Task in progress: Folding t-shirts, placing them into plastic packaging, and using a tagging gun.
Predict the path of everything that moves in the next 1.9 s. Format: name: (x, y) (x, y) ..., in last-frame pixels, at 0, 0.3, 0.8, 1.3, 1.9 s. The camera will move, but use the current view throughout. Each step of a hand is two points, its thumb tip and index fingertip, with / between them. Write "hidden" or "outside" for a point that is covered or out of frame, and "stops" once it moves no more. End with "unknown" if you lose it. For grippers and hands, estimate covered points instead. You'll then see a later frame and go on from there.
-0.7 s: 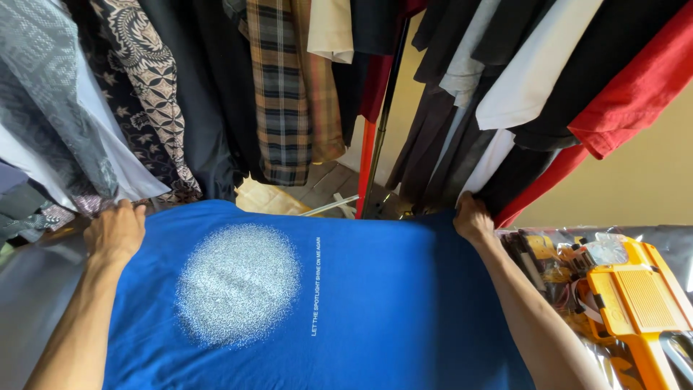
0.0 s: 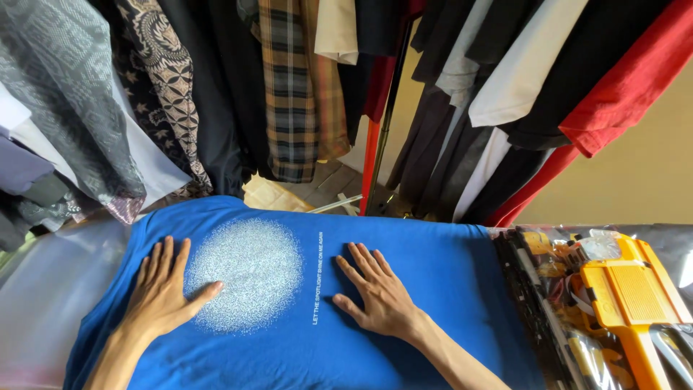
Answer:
left hand: (216, 286)/(184, 237) (214, 242)/(197, 211) (217, 228)/(192, 194) (236, 305)/(219, 253) (163, 348)/(150, 331)
right hand: (335, 297)/(341, 255) (335, 300)/(340, 255) (337, 306)/(336, 262) (453, 285)/(468, 254) (486, 378)/(493, 337)

